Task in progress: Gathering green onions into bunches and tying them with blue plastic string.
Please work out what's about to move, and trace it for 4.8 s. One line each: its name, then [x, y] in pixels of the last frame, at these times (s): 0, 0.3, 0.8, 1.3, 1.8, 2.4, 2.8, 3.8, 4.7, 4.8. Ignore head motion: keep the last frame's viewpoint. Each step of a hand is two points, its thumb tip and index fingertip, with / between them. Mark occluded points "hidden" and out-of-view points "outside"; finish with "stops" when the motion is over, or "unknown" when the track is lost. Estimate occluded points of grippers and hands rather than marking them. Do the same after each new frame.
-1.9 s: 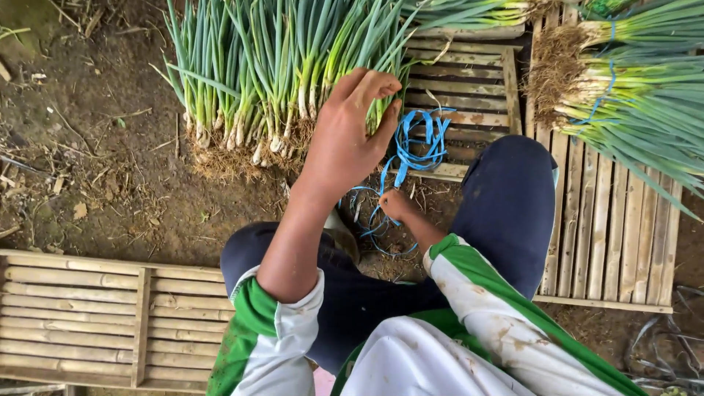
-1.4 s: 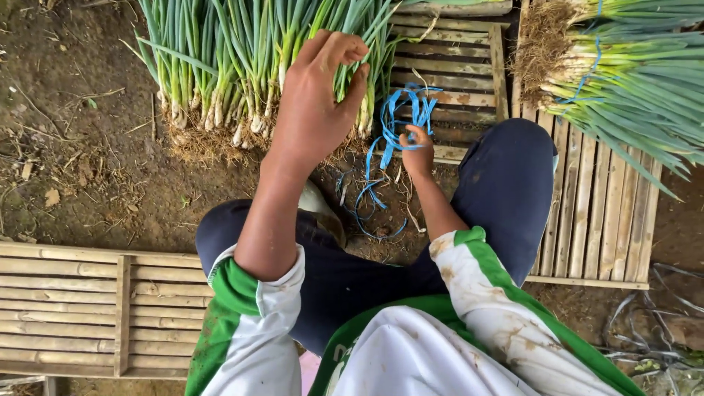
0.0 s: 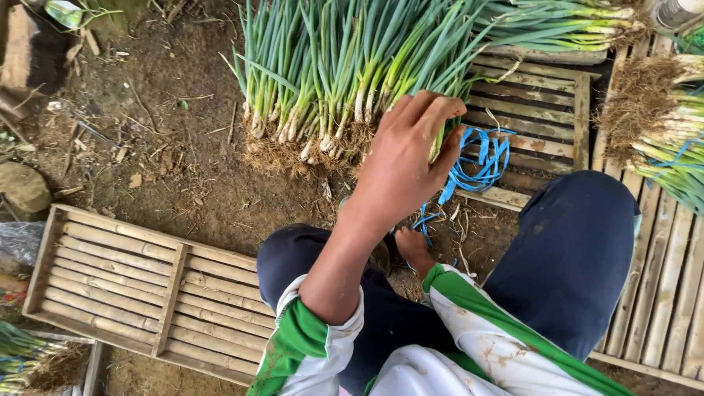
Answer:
strip of blue plastic string: [424, 229] [424, 229] [424, 229] [424, 229] [424, 229] [424, 229] [423, 248] [425, 254] [493, 311] [520, 325]
left hand: [459, 133]/[462, 112] [467, 132]/[467, 112] [459, 129]/[467, 111] [443, 172]/[464, 148] [438, 170]/[443, 172] [456, 171]/[459, 146] [451, 176]/[456, 148] [447, 182]/[452, 150] [455, 200]/[457, 170] [458, 195]/[454, 190]
right hand: [404, 240]/[402, 243] [401, 236]/[400, 230] [399, 217]/[401, 221] [461, 182]/[460, 170] [465, 188]/[467, 174] [437, 232]/[431, 235] [441, 233]/[431, 229] [440, 233]/[431, 229] [458, 184]/[462, 177] [466, 182]/[469, 169]

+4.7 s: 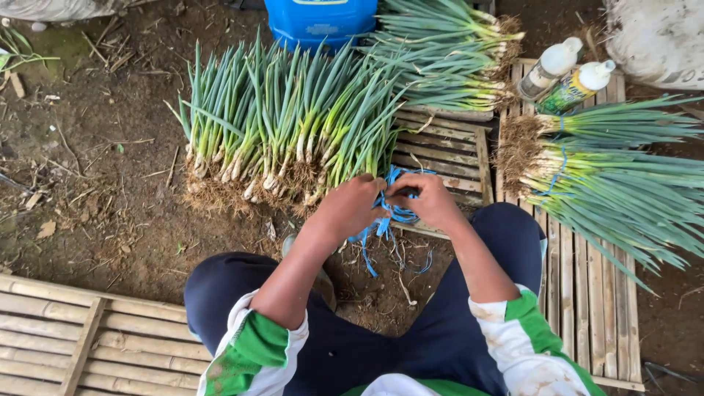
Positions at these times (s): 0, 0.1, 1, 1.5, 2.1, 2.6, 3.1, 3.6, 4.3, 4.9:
strip of blue plastic string: [380, 220] [397, 231] [416, 216] [426, 216] [425, 210] [478, 172] [583, 161] [608, 121] [616, 184] [630, 192]
left hand: [383, 214]/[383, 190] [386, 210]/[383, 207] [387, 198]/[391, 195] [391, 205]/[389, 196] [384, 209]/[382, 205] [417, 173]/[413, 160] [479, 143]/[477, 133] [435, 147]/[433, 139] [459, 153]/[458, 146] [466, 150]/[466, 144]
right hand: [385, 202]/[388, 196] [392, 201]/[393, 191] [398, 201]/[411, 177] [391, 197]/[395, 190] [391, 186]/[393, 186] [410, 178]/[413, 177] [478, 151]/[479, 146] [444, 157]/[449, 154] [464, 166]/[462, 164] [471, 158]/[473, 156]

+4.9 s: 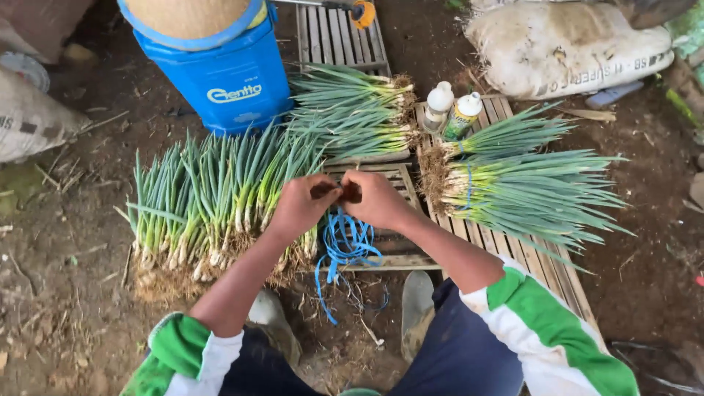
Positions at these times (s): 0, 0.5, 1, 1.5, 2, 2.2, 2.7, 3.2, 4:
strip of blue plastic string: [341, 209] [351, 197] [345, 201] [342, 202] [341, 196] [342, 196] [342, 199] [341, 201] [333, 191]
left hand: [337, 196]/[337, 191] [342, 196]/[347, 194] [338, 196]/[341, 190] [335, 201]/[340, 194] [339, 199]/[339, 190] [340, 196]/[340, 189] [342, 201]/[342, 195] [338, 198]/[341, 194] [294, 171]/[297, 172]
right hand: [342, 201]/[345, 200] [357, 200]/[359, 199] [348, 206]/[354, 200] [344, 201]/[348, 198] [346, 199]/[347, 198] [348, 200]/[348, 199] [347, 195]/[346, 196] [347, 198]/[348, 197] [363, 171]/[360, 172]

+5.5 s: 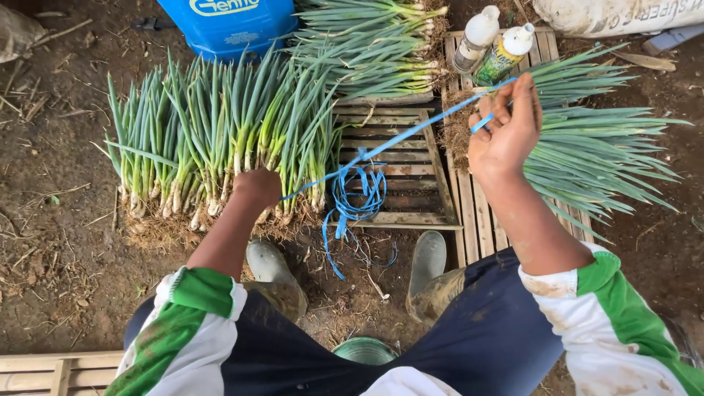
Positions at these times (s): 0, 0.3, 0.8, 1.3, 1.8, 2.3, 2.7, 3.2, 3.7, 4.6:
strip of blue plastic string: [407, 134] [504, 102] [370, 160] [366, 167] [360, 162] [362, 180] [368, 177] [363, 160] [369, 183] [369, 170]
left hand: [267, 204]/[267, 203] [277, 221]/[272, 210] [356, 179]/[354, 162] [345, 177]/[352, 174] [330, 170]/[342, 166] [354, 193]/[364, 187] [350, 185]/[361, 183] [326, 163]/[332, 183] [356, 187]/[367, 183] [345, 174]/[356, 177]
right hand: [529, 75]/[502, 94] [518, 80]/[503, 99] [385, 155]/[383, 174] [379, 156]/[380, 177] [385, 155]/[383, 171] [355, 211]/[355, 189] [361, 186]/[357, 181] [381, 155]/[377, 159] [362, 209]/[361, 151] [372, 183]/[370, 183]

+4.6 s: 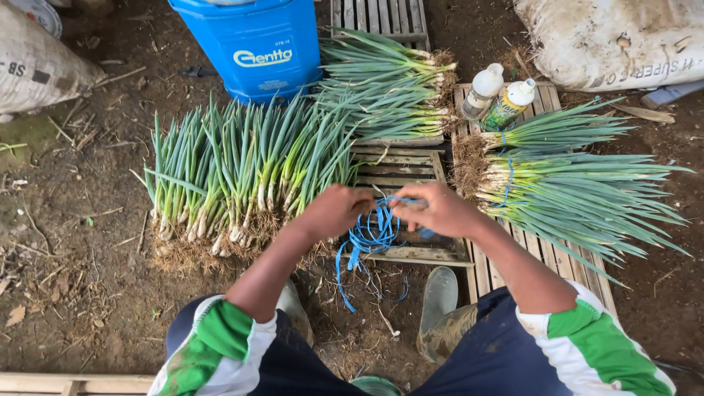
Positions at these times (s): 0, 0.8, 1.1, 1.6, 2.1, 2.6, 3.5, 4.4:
strip of blue plastic string: [391, 200] [388, 200] [391, 196] [369, 176] [352, 166] [301, 138] [381, 189] [389, 179]
left hand: [368, 204]/[378, 207] [370, 201]/[378, 203] [348, 183]/[354, 190] [302, 154]/[315, 157] [245, 131]/[261, 139] [151, 147]/[171, 142] [313, 163]/[321, 171] [271, 201]/[248, 205]
right hand: [394, 212]/[391, 212] [392, 198]/[385, 207] [394, 197]/[391, 210] [398, 192]/[388, 201] [410, 187]/[400, 197] [439, 177]/[434, 196] [394, 190]/[387, 204] [406, 184]/[401, 196]

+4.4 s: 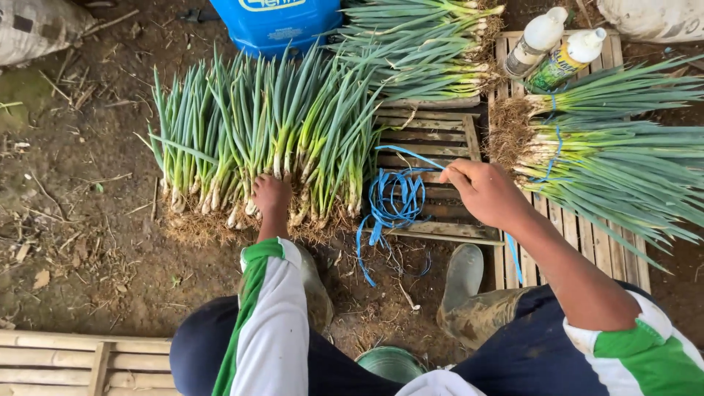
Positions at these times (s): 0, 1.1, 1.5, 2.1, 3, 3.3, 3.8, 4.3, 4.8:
strip of blue plastic string: [431, 163] [415, 171] [415, 168] [415, 175] [414, 185] [415, 189] [414, 188] [412, 190] [420, 191]
handful of green onions: [273, 137] [227, 114] [272, 127] [277, 133] [299, 111] [338, 138] [342, 138] [345, 138] [328, 139]
left hand: [289, 173]/[263, 176] [248, 161]/[243, 152] [299, 171]/[271, 160] [289, 180]/[265, 170] [312, 181]/[304, 177] [326, 214]/[307, 199] [337, 212]/[319, 198] [343, 211]/[320, 193] [335, 208]/[315, 208]
right hand: [452, 170]/[443, 182] [430, 176]/[423, 185] [429, 175]/[423, 181] [428, 177]/[423, 188] [423, 184]/[419, 191] [427, 187]/[420, 187] [426, 192]/[416, 183] [424, 187]/[418, 189] [430, 191]/[430, 204]

